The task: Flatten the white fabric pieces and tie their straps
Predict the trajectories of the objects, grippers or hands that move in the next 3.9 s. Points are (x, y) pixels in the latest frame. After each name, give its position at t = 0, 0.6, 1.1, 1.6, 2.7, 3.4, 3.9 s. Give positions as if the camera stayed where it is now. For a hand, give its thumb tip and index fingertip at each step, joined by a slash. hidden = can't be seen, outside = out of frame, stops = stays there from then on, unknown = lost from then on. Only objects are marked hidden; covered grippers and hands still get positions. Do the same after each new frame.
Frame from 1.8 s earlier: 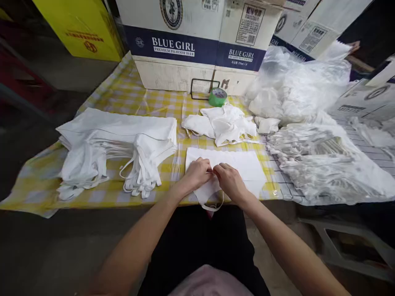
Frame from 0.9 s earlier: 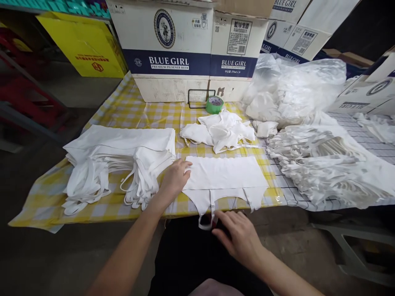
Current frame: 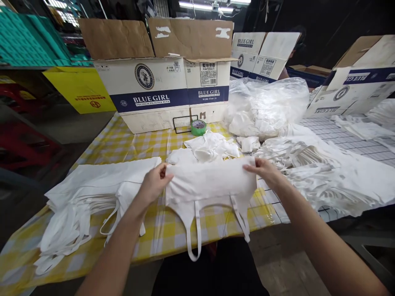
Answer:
white camisole with straps: (211, 185) (213, 210) (212, 213) (214, 216) (58, 207) (117, 182) (111, 183)
left hand: (174, 175)/(173, 170) (166, 235)/(174, 237) (166, 249)/(173, 247) (165, 246)/(180, 236) outside (75, 170)/(74, 166) (103, 185)/(107, 173)
right hand: (244, 166)/(243, 165) (263, 216)/(255, 216) (267, 226)/(259, 223) (268, 228)/(259, 224) (126, 172)/(133, 180) (156, 160)/(156, 162) (125, 190)/(120, 179)

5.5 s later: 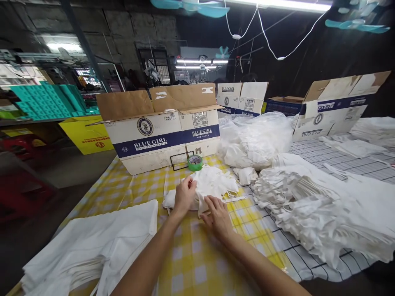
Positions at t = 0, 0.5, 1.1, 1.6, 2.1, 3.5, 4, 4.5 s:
white camisole with straps: (205, 192) (204, 234) (195, 254) (167, 274) outside outside outside (219, 290)
left hand: (196, 183)/(197, 187) (190, 208)/(194, 212) (176, 229)/(177, 229) (145, 235)/(145, 227) outside outside unknown
right hand: (204, 214)/(204, 198) (209, 222)/(193, 221) (223, 210)/(210, 208) (227, 212)/(226, 218) outside outside unknown

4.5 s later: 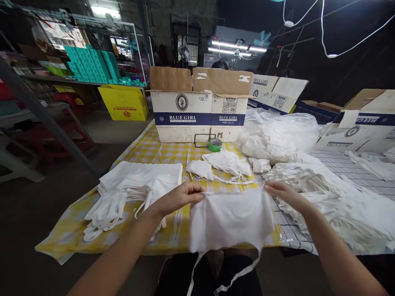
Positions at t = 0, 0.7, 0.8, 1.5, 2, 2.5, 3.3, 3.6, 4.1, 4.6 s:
white camisole with straps: (231, 218) (229, 212) (231, 213) (257, 219) (269, 224) (263, 255) (225, 204) stops
left hand: (204, 199)/(207, 202) (214, 201)/(215, 198) (216, 198)/(217, 199) (210, 213)/(212, 213) (180, 204)/(176, 205) (192, 212)/(185, 220) (198, 186)/(196, 177) (206, 220)/(212, 204) (209, 205)/(212, 192) (203, 205)/(205, 192)
right hand: (267, 188)/(272, 196) (239, 185)/(246, 196) (241, 185)/(245, 196) (319, 166)/(311, 172) unknown

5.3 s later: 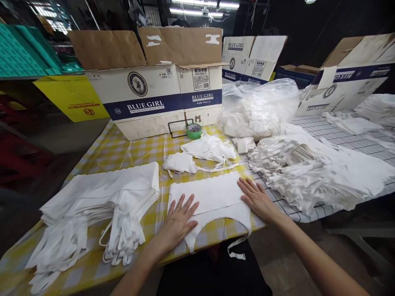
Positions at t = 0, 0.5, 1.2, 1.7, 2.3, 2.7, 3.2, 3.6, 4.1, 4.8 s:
white camisole with straps: (210, 200) (210, 200) (204, 203) (205, 201) (209, 207) (215, 211) (212, 206) (206, 203) (202, 202) (202, 202)
left hand: (193, 219)/(198, 202) (194, 210)/(192, 191) (244, 216)/(247, 198) unknown
right hand: (242, 196)/(237, 182) (245, 204)/(241, 189) (254, 244)/(247, 241) outside/(315, 293) outside (327, 260)/(314, 244) (282, 243)/(274, 236) (252, 215)/(252, 216) (231, 198)/(231, 198) (229, 198)/(227, 200)

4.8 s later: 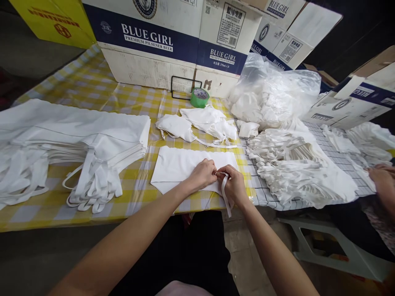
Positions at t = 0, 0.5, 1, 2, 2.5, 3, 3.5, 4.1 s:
white camisole with straps: (193, 171) (194, 170) (194, 171) (197, 171) (200, 172) (200, 172) (199, 175) (196, 178)
left hand: (217, 176)/(216, 178) (216, 175)/(217, 179) (217, 175)/(218, 179) (213, 180)/(218, 175) (164, 179)/(169, 163) (174, 198)/(185, 182) (170, 199)/(180, 183) (187, 254)/(210, 243)
right hand: (221, 173)/(219, 175) (221, 174)/(221, 176) (224, 176)/(221, 178) (235, 190)/(229, 189) (239, 176)/(237, 165) (174, 232)/(173, 226) (188, 285)/(182, 270) outside/(213, 271)

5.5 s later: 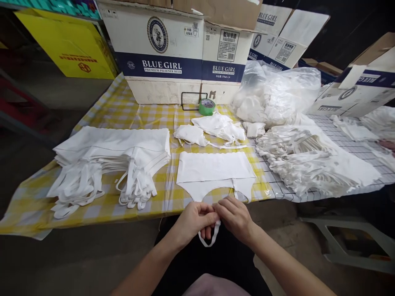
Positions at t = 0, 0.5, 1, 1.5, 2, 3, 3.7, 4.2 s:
white camisole with straps: (215, 171) (216, 169) (216, 172) (216, 171) (215, 172) (215, 171) (220, 138) (213, 188)
left hand: (218, 213)/(216, 223) (202, 180)/(201, 181) (201, 174)/(203, 177) (201, 175)/(200, 180) (180, 161)/(177, 158) (188, 153)/(184, 159) (163, 138)/(163, 136) (169, 212)/(176, 214)
right hand: (219, 211)/(211, 208) (215, 184)/(207, 180) (214, 177)/(206, 175) (211, 177)/(201, 175) (247, 158)/(248, 158) (245, 150)/(245, 157) (280, 139)/(276, 137) (260, 197)/(254, 197)

